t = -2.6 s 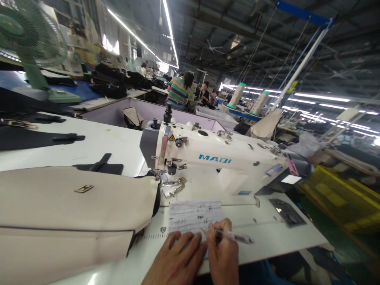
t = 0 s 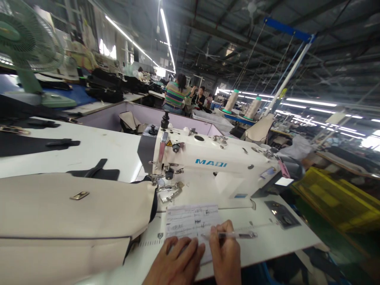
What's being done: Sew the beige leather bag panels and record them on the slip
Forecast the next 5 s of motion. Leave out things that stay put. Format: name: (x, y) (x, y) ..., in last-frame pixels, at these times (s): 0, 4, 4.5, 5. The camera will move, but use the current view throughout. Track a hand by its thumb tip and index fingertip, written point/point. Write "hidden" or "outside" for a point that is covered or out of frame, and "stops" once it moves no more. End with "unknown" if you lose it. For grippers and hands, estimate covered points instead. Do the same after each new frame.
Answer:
white paper record slip: (191, 228) (199, 240) (202, 255) hidden
clear ballpoint pen: (232, 234) (220, 217) (245, 244) hidden
right hand: (212, 227)/(215, 238) (213, 221)/(213, 207) (226, 233)/(227, 226) unknown

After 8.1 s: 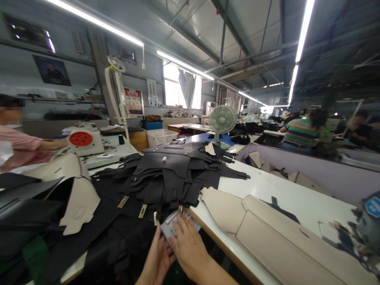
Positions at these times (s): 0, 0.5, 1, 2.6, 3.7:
beige leather bag panel with metal clasp: (276, 237) (276, 237) (276, 236) (265, 238) (278, 195)

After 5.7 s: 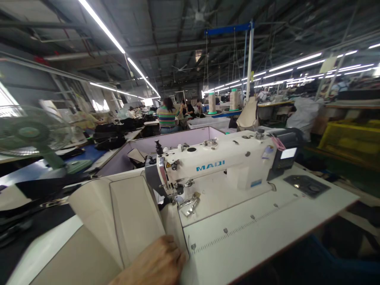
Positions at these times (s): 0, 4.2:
beige leather bag panel with metal clasp: (122, 226) (7, 243)
left hand: (179, 267)/(180, 271) (160, 206)/(162, 215)

